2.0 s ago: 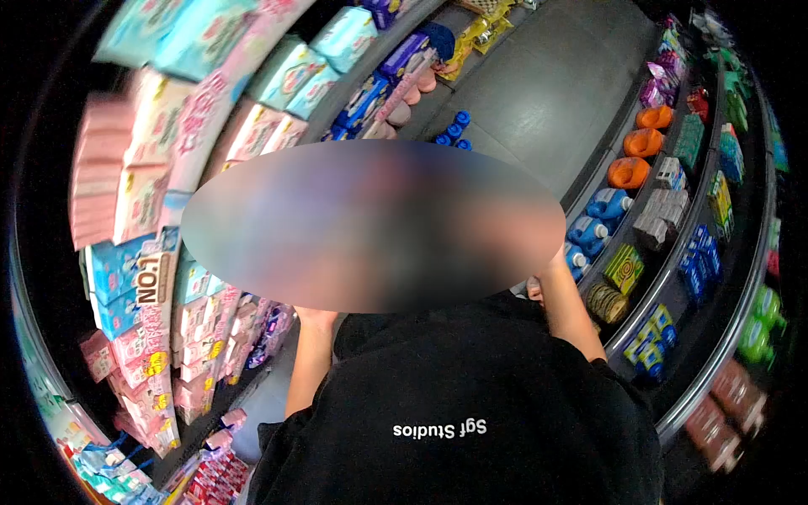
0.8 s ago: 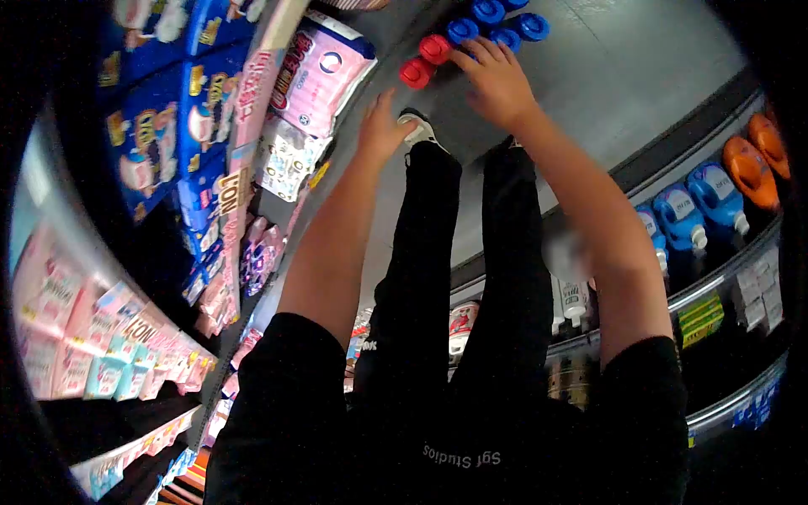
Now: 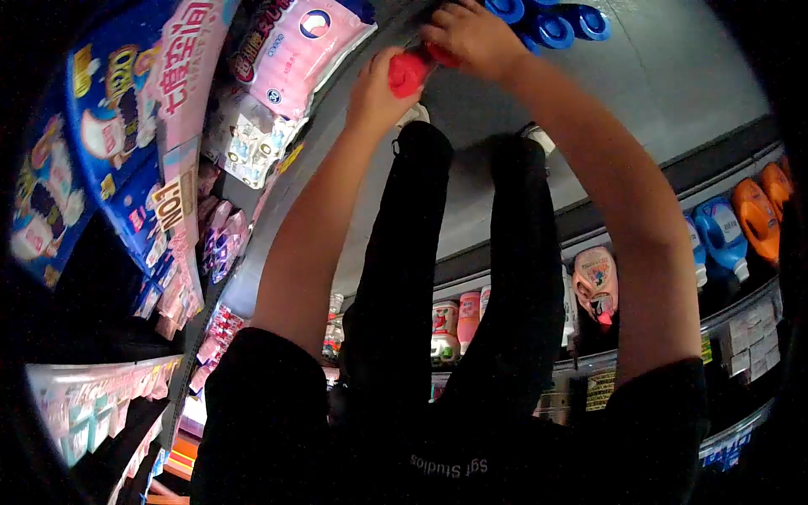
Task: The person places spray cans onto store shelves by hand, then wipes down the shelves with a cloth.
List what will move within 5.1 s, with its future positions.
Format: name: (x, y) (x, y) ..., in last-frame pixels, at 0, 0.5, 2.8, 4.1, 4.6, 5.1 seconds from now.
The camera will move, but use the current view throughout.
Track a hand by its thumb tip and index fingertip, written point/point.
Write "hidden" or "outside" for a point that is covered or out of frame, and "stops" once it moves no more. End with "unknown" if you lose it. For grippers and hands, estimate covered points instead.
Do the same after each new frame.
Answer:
red insecticide spray can: (407, 74) (230, 493) hidden hidden hidden hidden
red insecticide spray can: (441, 52) outside hidden hidden hidden hidden
left hand: (421, 88)/(399, 50) (272, 465)/(165, 456) unknown

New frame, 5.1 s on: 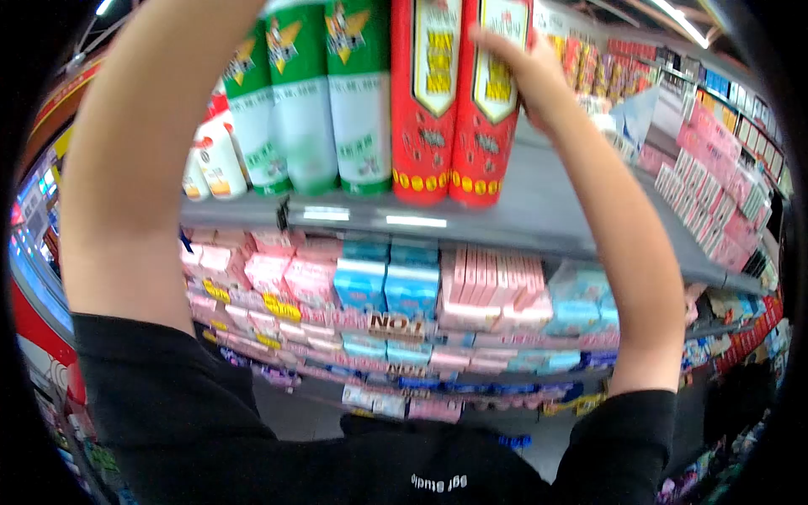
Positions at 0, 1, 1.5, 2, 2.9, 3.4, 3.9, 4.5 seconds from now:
red insecticide spray can: hidden (427, 86) (425, 90) (425, 83) (424, 69) stops

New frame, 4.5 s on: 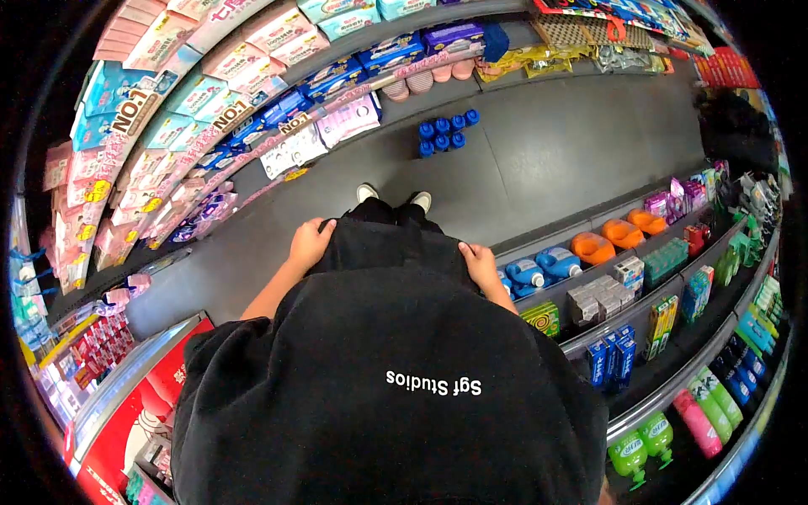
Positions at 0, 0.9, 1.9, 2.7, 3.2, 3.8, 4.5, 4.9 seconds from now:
blue and yellow spray can: (425, 148) (425, 148) (425, 148) (425, 148) (425, 148) (425, 148) (414, 154) (399, 161)
left hand: (334, 222)/(325, 227) (314, 197)/(310, 203) (304, 224)/(303, 228) (374, 217)/(372, 223) (383, 203)/(381, 203) (413, 184)/(405, 173) (433, 154)/(421, 139) (408, 162)/(391, 157)
right hand: (460, 245)/(462, 253) (413, 199)/(423, 206) (415, 194)/(423, 190) (492, 164)/(494, 161) (510, 156)/(513, 155) (437, 125)/(429, 117) (431, 136)/(419, 128) (417, 134)/(405, 125)

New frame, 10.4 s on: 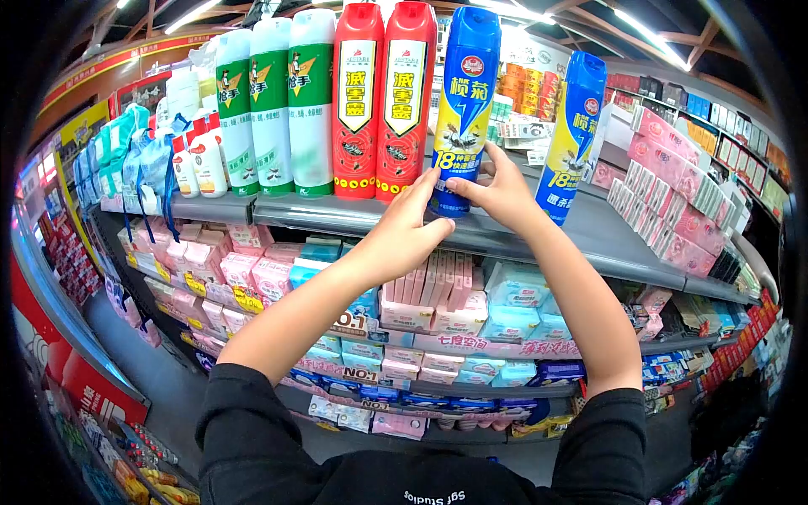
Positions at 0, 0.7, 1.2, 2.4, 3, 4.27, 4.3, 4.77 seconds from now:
blue and yellow spray can: (463, 111) (455, 113) (455, 143) (455, 143) (455, 143) (455, 143) (455, 143) (456, 115)
blue and yellow spray can: (571, 136) (571, 136) (571, 136) (514, 162) (499, 146) (505, 119) stops
left hand: (448, 221)/(435, 167) (439, 223)/(429, 177) (387, 215)/(398, 200) (445, 225)/(456, 208) (444, 225)/(453, 209) (436, 231)/(443, 193) (437, 231)/(443, 193) (493, 21)/outside
right hand: (449, 183)/(475, 142) (440, 180)/(470, 136) (590, 154)/(608, 135) (496, 182)/(521, 150) (474, 181)/(510, 147) (478, 194)/(506, 152) (478, 194)/(506, 152) (476, 181)/(498, 148)

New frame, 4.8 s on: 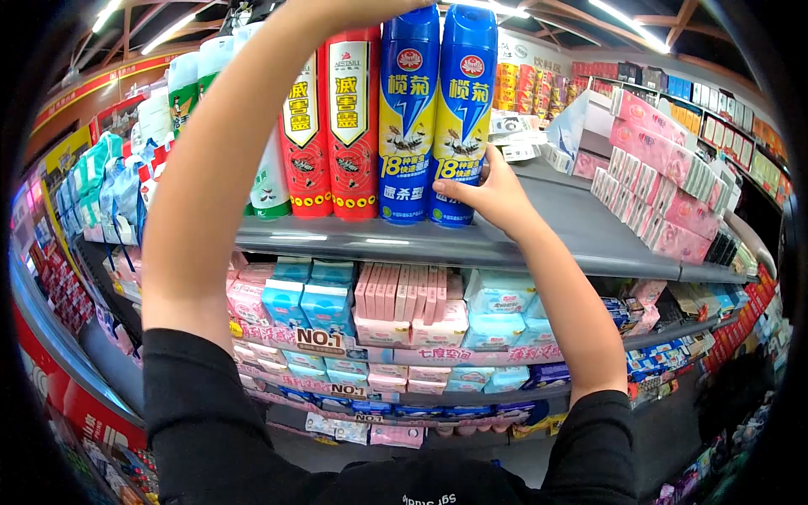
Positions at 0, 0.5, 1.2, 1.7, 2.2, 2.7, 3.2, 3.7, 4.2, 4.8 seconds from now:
blue and yellow spray can: (462, 116) (463, 122) (463, 128) (457, 131) hidden hidden hidden hidden hidden hidden
left hand: (435, 7)/outside (419, 60)/(435, 11) (415, 63)/(434, 10) (321, 354)/(335, 328) outside (293, 486)/(295, 488) (338, 499)/(334, 501) (456, 495)/(454, 490) (452, 491)/(456, 478) (455, 486)/(460, 473)
right hand: (437, 186)/(463, 148) (437, 189)/(463, 147) (436, 188)/(466, 149) (529, 299)/(529, 295) outside outside outside outside (466, 502)/(472, 499) (449, 486)/(457, 482)

